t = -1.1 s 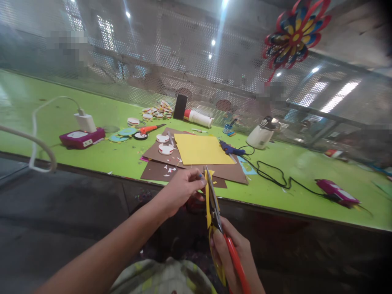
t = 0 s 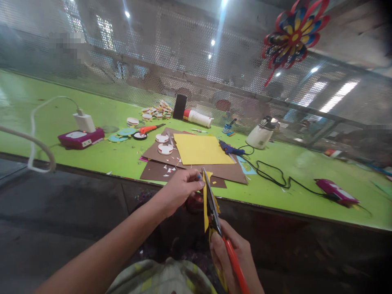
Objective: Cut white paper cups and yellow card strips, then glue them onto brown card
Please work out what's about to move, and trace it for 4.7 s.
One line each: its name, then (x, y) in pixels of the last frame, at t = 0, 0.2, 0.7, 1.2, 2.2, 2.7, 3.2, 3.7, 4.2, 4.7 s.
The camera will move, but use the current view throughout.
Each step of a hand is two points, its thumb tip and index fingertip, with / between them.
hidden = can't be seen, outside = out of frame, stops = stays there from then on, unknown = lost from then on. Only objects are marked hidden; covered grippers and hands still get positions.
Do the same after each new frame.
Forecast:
large scissors with red and yellow handles: (218, 229) (218, 229) (218, 229) (230, 215) (228, 182) stops
tapered yellow card strip: (205, 206) (205, 206) (205, 206) (203, 205) (206, 144) (202, 127) (197, 129) (200, 132) (198, 135) (198, 137)
yellow card offcut: (209, 176) (210, 175) (208, 177) (162, 248) hidden hidden hidden hidden hidden hidden
left hand: (211, 184)/(206, 187) (211, 184)/(206, 187) (211, 184)/(205, 187) (208, 183)/(203, 188) (203, 129)/(200, 132) (201, 120)/(199, 123) (193, 120)/(193, 124) (195, 125)/(195, 129) (200, 132)/(197, 133) (203, 137)/(200, 136)
right hand: (211, 231)/(204, 223) (210, 231)/(204, 223) (209, 232)/(203, 224) (219, 214)/(218, 206) (211, 145)/(203, 156) (205, 135)/(202, 141) (202, 137)/(198, 134) (205, 140)/(202, 137) (205, 139)/(202, 139) (203, 141)/(200, 140)

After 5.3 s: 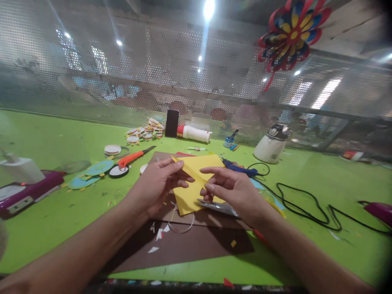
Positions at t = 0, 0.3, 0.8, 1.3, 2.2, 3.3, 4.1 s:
tapered yellow card strip: (191, 174) (194, 170) (193, 167) (198, 172) (200, 184) (203, 203) (200, 210)
left hand: (186, 164)/(191, 164) (180, 160)/(188, 160) (175, 157)/(179, 162) (190, 175)/(197, 170) (207, 186)/(201, 189) (214, 197)/(203, 196) (209, 191)/(203, 198)
right hand: (205, 187)/(200, 173) (207, 182)/(204, 170) (211, 177)/(209, 167) (211, 177)/(207, 169) (206, 186)/(205, 185) (219, 163)/(214, 181) (207, 179)/(209, 190)

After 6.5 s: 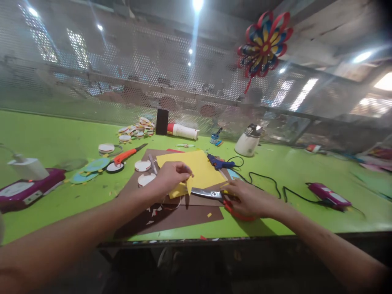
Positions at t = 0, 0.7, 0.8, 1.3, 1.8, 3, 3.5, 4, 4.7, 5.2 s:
large scissors with red and yellow handles: (222, 196) (226, 200) (233, 199) (243, 192) (236, 187) stops
tapered yellow card strip: (189, 184) (183, 189) (184, 188) (190, 192) (186, 186) (187, 191) (188, 191) (193, 190) (199, 205) (198, 203)
small blue paint jar: (214, 137) (214, 137) (214, 137) (214, 137) (214, 137) (214, 137) (212, 135) (210, 133) (201, 171) (201, 170)
black marker with blue tip: (219, 131) (219, 131) (219, 131) (219, 131) (219, 131) (219, 131) (218, 127) (216, 124) (205, 156) (202, 154)
left hand: (190, 176)/(192, 175) (185, 180)/(187, 181) (185, 180)/(187, 181) (189, 183)/(195, 184) (188, 177)/(192, 181) (182, 182)/(191, 184) (185, 186)/(193, 186) (183, 188)/(185, 195) (192, 204)/(197, 206) (193, 210)/(200, 204)
right hand: (227, 198)/(222, 197) (239, 209)/(224, 199) (244, 208)/(233, 199) (246, 186)/(236, 178) (204, 191)/(205, 189) (232, 144)/(233, 142) unknown

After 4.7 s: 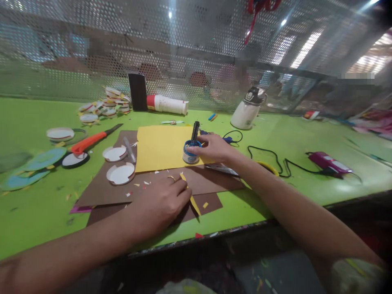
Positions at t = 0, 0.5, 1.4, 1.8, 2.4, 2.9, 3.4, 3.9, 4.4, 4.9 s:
black marker with blue tip: (195, 133) (192, 132) (202, 117) (203, 115) (201, 123) (194, 153) (195, 159) stops
left hand: (183, 196)/(190, 196) (184, 205)/(193, 196) (194, 210)/(195, 203) (192, 206)/(192, 199) (187, 208)/(192, 197) (185, 204)/(192, 200) (186, 204)/(193, 197) (186, 203)/(192, 197) (185, 202)/(191, 199) (183, 201)/(191, 202)
right hand: (187, 149)/(191, 147) (186, 134)/(189, 138) (206, 118)/(208, 124) (216, 116)/(216, 123) (228, 114)/(224, 121) (197, 149)/(203, 157) (196, 155)/(197, 160) stops

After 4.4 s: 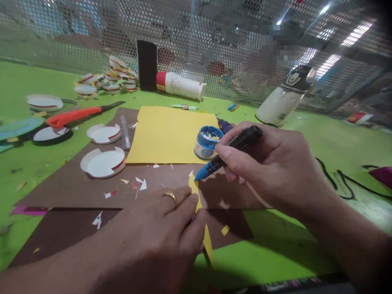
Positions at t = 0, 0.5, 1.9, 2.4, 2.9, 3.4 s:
black marker with blue tip: (228, 154) (229, 153) (254, 150) (232, 156) (227, 159) (226, 160)
left hand: (194, 224)/(203, 216) (192, 223)/(201, 221) (196, 224)/(204, 213) (195, 224)/(203, 213) (195, 224)/(202, 219) (194, 225)/(198, 227)
right hand: (219, 147)/(219, 156) (218, 146)/(220, 158) (240, 142)/(250, 164) (225, 153)/(229, 168) (220, 156)/(227, 173) (218, 158)/(223, 171)

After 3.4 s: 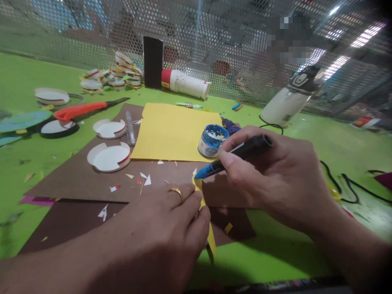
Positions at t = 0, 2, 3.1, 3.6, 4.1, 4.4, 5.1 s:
tapered yellow card strip: (206, 216) (206, 216) (206, 216) (206, 216) (206, 211) (208, 204) (209, 172)
black marker with blue tip: (233, 158) (317, 107) (263, 113) (240, 125) (236, 128) stops
left hand: (199, 221)/(202, 224) (199, 224)/(206, 215) (199, 228)/(206, 214) (199, 235)/(206, 217) (195, 236)/(200, 226) (178, 222)/(214, 192) (199, 162)/(199, 190)
right hand: (225, 156)/(230, 168) (343, 77)/(344, 97) (262, 95)/(263, 114) (230, 119)/(229, 127) (266, 108)/(267, 140) (211, 163)/(235, 194) (209, 153)/(216, 170)

